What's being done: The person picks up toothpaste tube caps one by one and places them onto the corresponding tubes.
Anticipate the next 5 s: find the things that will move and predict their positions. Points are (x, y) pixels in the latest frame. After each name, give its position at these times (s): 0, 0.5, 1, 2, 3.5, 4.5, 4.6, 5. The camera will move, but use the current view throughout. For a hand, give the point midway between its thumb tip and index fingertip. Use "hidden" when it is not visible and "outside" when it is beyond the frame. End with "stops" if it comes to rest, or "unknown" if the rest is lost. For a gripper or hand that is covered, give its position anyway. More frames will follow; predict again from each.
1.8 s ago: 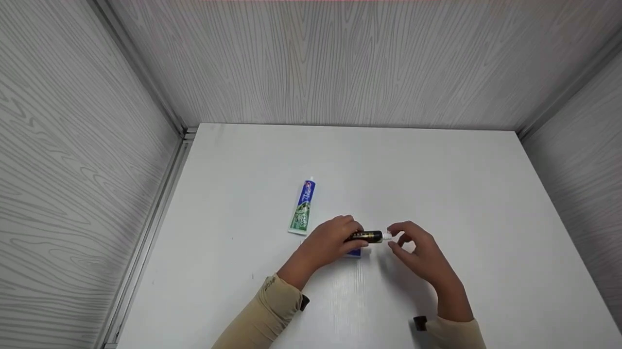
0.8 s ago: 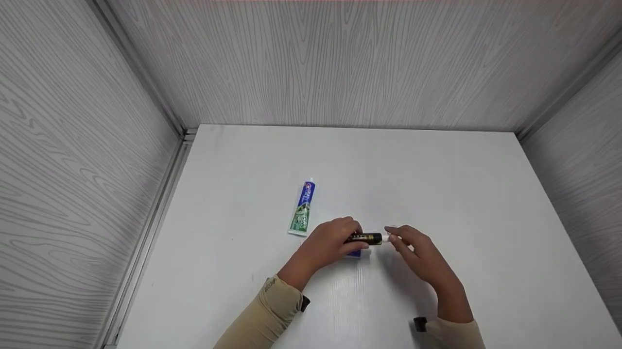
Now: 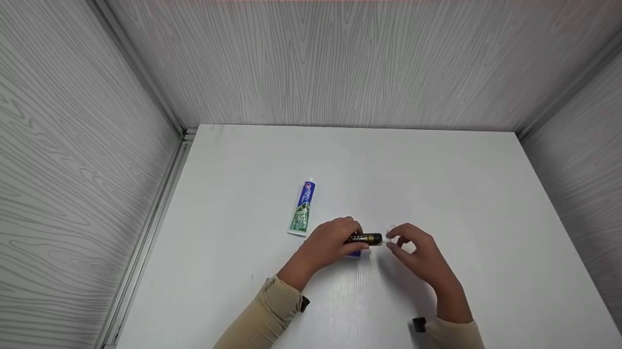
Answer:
small white cap: (387, 239) (386, 240) (386, 240) (386, 240) (380, 237) (374, 231) stops
left hand: (360, 236) (360, 237) (361, 238) (360, 238) (355, 233) (350, 228) stops

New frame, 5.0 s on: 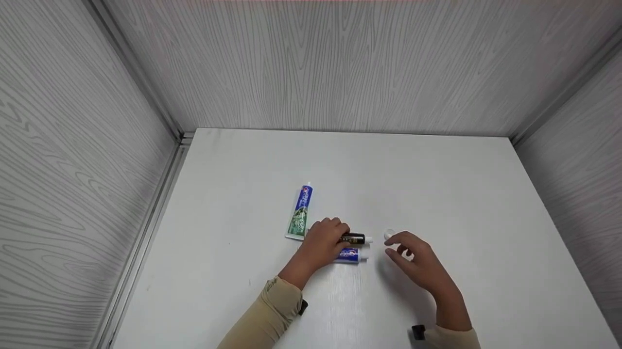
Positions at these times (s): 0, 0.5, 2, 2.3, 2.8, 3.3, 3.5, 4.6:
blue and green toothpaste tube: (301, 211) (301, 211) (301, 211) (310, 198) (307, 196) (315, 197) (316, 198) (328, 215)
left hand: (346, 232) (345, 231) (312, 198) (306, 193) (302, 194) (308, 196) (309, 197) (325, 210)
right hand: (381, 245) (381, 245) (387, 230) (386, 228) (387, 231) (384, 236) (386, 236) (384, 228)

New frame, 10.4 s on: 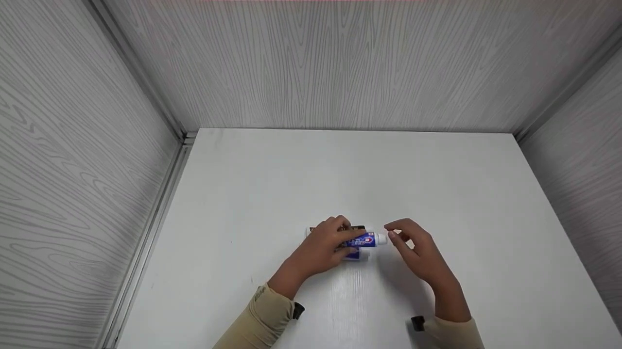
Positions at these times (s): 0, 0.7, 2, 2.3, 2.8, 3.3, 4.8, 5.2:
right hand: (382, 227) (379, 236) (375, 236) (377, 235) (378, 237) (376, 238) (382, 234) (380, 239)

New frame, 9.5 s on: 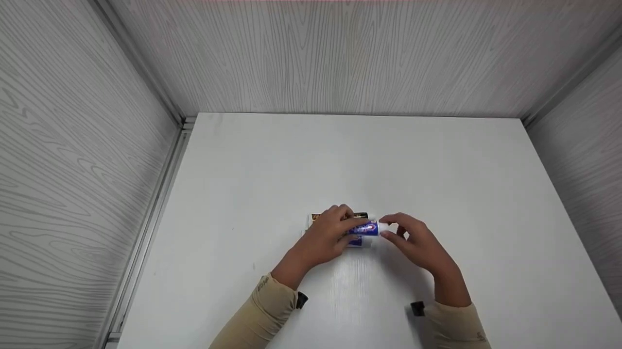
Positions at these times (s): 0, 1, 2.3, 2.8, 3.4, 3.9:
blue and green toothpaste tube: (358, 230) (357, 230) (347, 211) (342, 204) stops
wide white cap: (384, 228) (383, 228) (370, 210) (364, 203) (360, 203) (358, 204)
left hand: (358, 223) (357, 223) (345, 205) (341, 197) (335, 196) (334, 197)

